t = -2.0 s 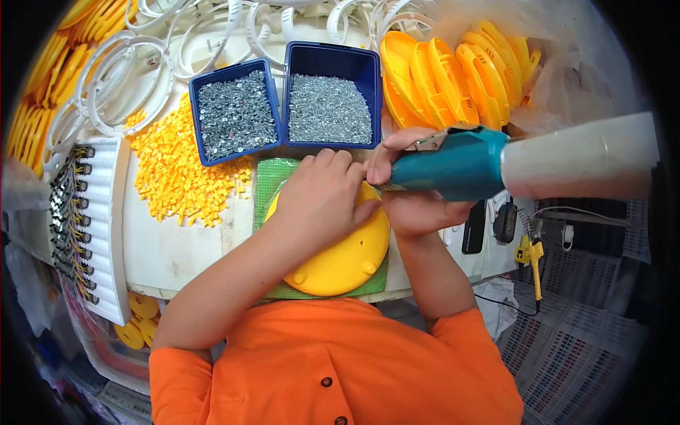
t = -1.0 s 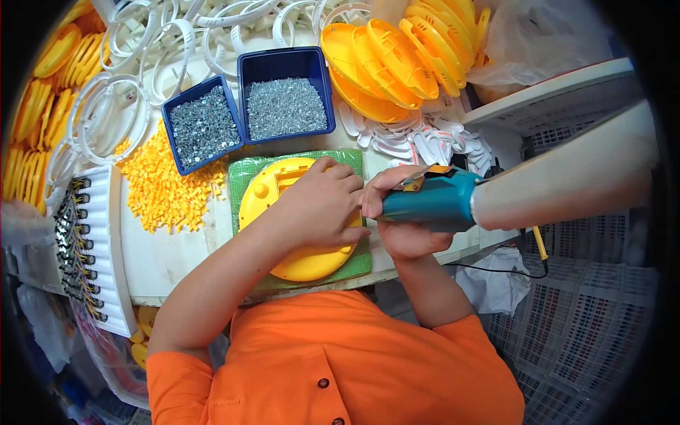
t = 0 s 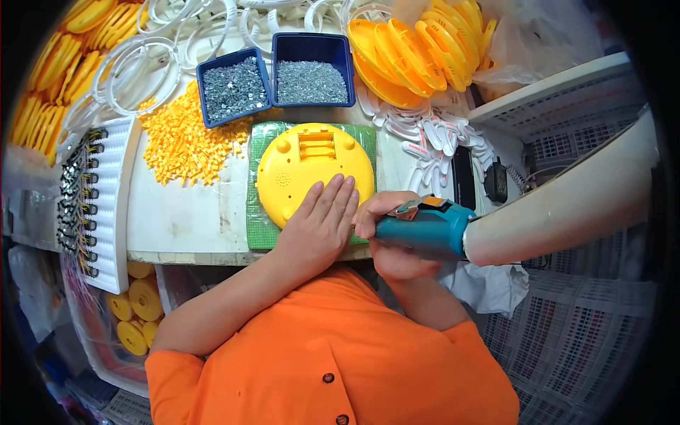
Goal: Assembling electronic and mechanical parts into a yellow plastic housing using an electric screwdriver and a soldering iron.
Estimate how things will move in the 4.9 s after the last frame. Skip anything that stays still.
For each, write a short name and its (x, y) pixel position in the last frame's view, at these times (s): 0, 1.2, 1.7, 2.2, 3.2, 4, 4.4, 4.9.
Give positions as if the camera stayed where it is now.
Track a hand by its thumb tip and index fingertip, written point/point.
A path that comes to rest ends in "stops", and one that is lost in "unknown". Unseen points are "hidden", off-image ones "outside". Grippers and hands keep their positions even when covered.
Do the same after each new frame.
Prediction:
teal electric screwdriver: (423, 229) (435, 72) (397, 33) stops
closed round yellow toy housing: (314, 178) (320, 173) (310, 161) (312, 215) (100, 353) (167, 241) (169, 243) (179, 237)
left hand: (344, 224)/(351, 194) (307, 229)/(315, 187) (283, 190)/(280, 143) (280, 246)/(293, 235) (113, 361)/(114, 366) (187, 255)/(182, 248) (164, 244)/(153, 252) (175, 254)/(171, 255)
right hand: (447, 253)/(369, 201) (502, 99)/(377, 38) (355, 175)/(359, 118) (390, 238)/(353, 188) (260, 207)/(254, 206) (247, 222)/(250, 217) (241, 214)/(249, 210) (244, 226)/(253, 222)

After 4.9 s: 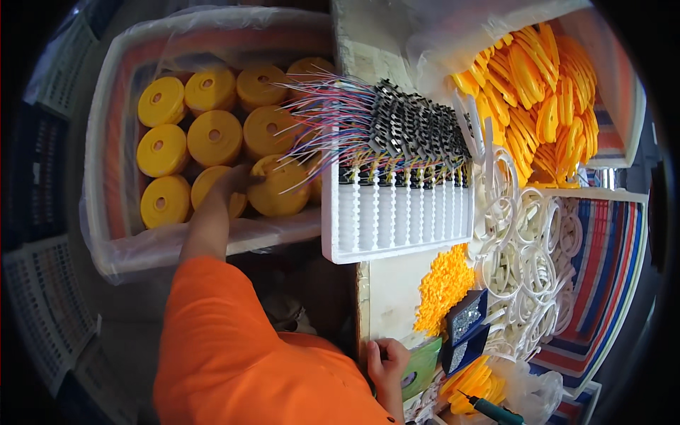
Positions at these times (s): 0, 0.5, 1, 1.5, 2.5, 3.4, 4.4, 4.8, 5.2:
open yellow housing shell: hidden hidden hidden (523, 101) (394, 375) (404, 379) stops
small white gearbox: hidden hidden hidden hidden hidden (411, 397) (406, 379) (409, 380) (417, 384)
left hand: (260, 182)/(254, 169) (172, 50)/(168, 40) (422, 56)/(423, 51) (556, 78)/(547, 68) (484, 253)/(482, 243) (387, 395)/(420, 393) (382, 385)/(430, 359) (385, 382)/(411, 370) (448, 346)/(456, 342)
right hand: (367, 342)/(372, 347) (356, 339)/(358, 338) (358, 339)/(353, 331) (378, 343)/(372, 336) (406, 393)/(415, 390) (408, 388)/(407, 380) (396, 384)/(404, 380) (433, 374)/(437, 369) (449, 350)/(451, 349)

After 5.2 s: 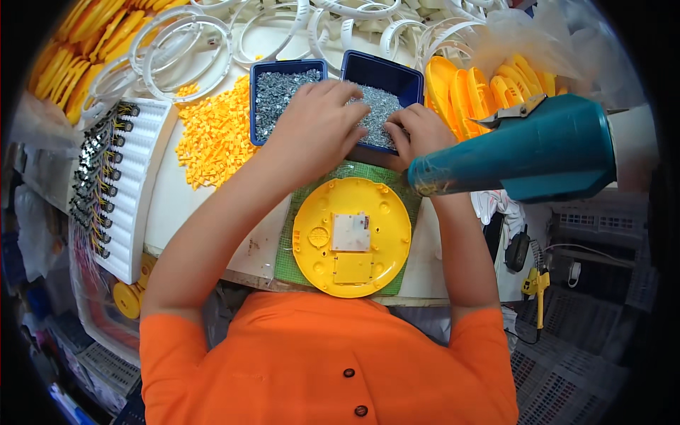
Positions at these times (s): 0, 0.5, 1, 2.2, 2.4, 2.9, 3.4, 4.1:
teal electric screwdriver: (515, 152) (515, 152) (515, 152) (515, 152) (515, 152) (515, 152) (509, 225) (477, 278)
left hand: (358, 136)/(361, 120) (355, 127)/(352, 121) (329, 211)/(330, 204) (362, 124)/(357, 117) (357, 144)/(354, 137) (333, 255)/(330, 246) (357, 264)/(375, 202) (360, 257)/(372, 201)
right hand: (391, 127)/(394, 122) (379, 211)/(378, 206) (368, 214)/(370, 208) (368, 251)/(369, 244) (367, 253)/(368, 245) (487, 189)/(496, 131) (570, 250)/(466, 144) (491, 289)/(411, 225)

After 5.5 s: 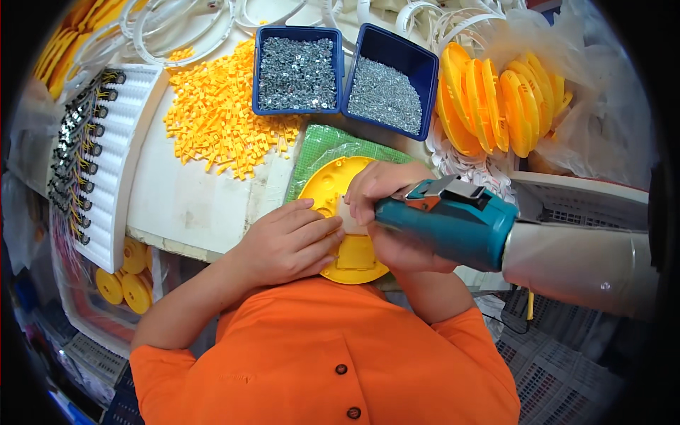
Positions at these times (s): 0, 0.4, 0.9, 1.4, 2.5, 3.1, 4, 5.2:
teal electric screwdriver: (446, 223) (473, 281) (447, 290) (523, 213) (544, 138) (544, 138) (544, 138) (492, 236)
open yellow housing shell: (354, 220) (354, 218) (357, 219) (354, 202) (366, 216) stops
small speaker with wires and circuit board: hidden hidden hidden hidden (106, 116) (350, 200) (329, 220) hidden
left hand: (329, 256)/(339, 234) (327, 255)/(336, 232) (330, 255)/(335, 234) (329, 235)/(336, 211) (107, 123)/(98, 113) (320, 185)/(327, 161) (289, 78)/(286, 70) (333, 220)/(345, 214)
right hand: (481, 226)/(373, 174) (405, 252)/(405, 223) (409, 267)/(366, 239) (559, 258)/(477, 115) (399, 222)/(394, 186) (350, 221)/(351, 205) (348, 226)/(346, 212) (541, 265)/(446, 173)

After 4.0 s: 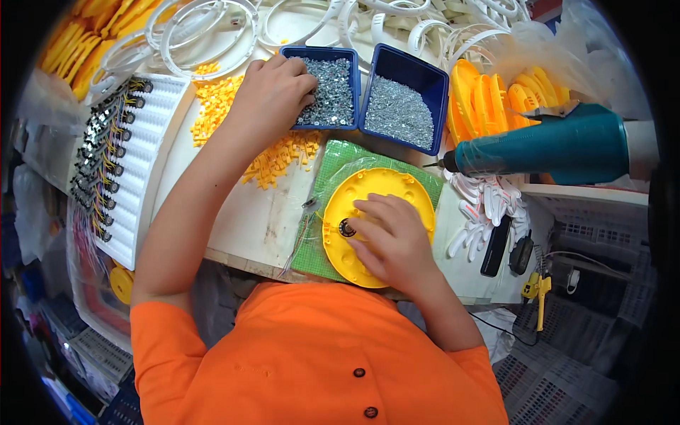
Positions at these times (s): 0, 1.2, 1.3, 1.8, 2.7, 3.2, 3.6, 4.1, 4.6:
teal electric screwdriver: (542, 147) (496, 242) (501, 246) (479, 233) (443, 224) (514, 234) (499, 225) (484, 238) (489, 239)
open yellow housing shell: (378, 227) (378, 227) (378, 227) (375, 229) (373, 227) (387, 212) stops
small speaker with wires and circuit board: (347, 227) hidden hidden (356, 213) stops
left hand: (311, 96)/(308, 88) (350, 229)/(362, 223) (351, 229)/(363, 224) (342, 251)/(347, 229) (333, 261)/(337, 244) (315, 101)/(316, 88) (310, 102)/(299, 98) (361, 229)/(358, 216) (365, 237)/(361, 217)
right hand: (364, 236)/(362, 223) (540, 267)/(450, 183) (542, 269)/(455, 184) (513, 272)/(431, 188) (456, 236)/(369, 190) (556, 271)/(480, 165) (540, 260)/(456, 165) (526, 253)/(425, 177) (524, 261)/(433, 181)

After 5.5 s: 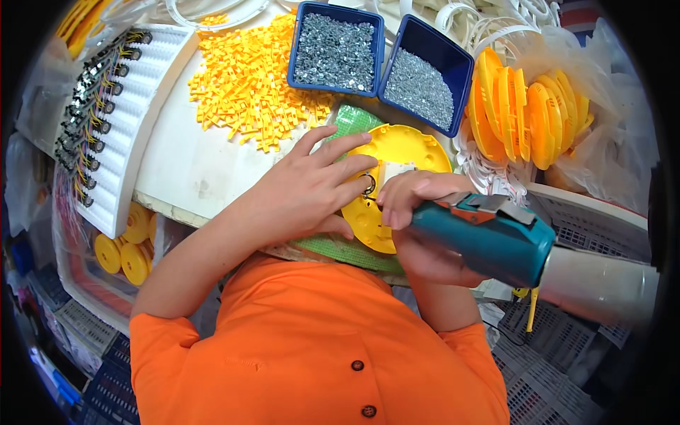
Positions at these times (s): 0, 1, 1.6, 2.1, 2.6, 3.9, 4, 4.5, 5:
teal electric screwdriver: (480, 236) outside stops
small speaker with wires and circuit board: (367, 185) (367, 185) (367, 185) (367, 185) (367, 185) (362, 170) stops
yellow soldering iron: (533, 301) (533, 301) (533, 301) (530, 314) (482, 285) (420, 270) (420, 269) (422, 274) (426, 268)
left hand: (346, 234)/(365, 184) (299, 188)/(307, 182) (276, 172)/(287, 167) (314, 179)/(319, 167) (331, 234)/(344, 235) (358, 200)/(357, 198) stops
right hand: (501, 261)/(423, 176) (573, 237)/(566, 156) (499, 266)/(499, 258) (529, 301)/(532, 302) (460, 284)/(476, 264) (404, 291)/(428, 269) (404, 290)/(427, 269) (410, 288)/(424, 276) (416, 290)/(440, 265)

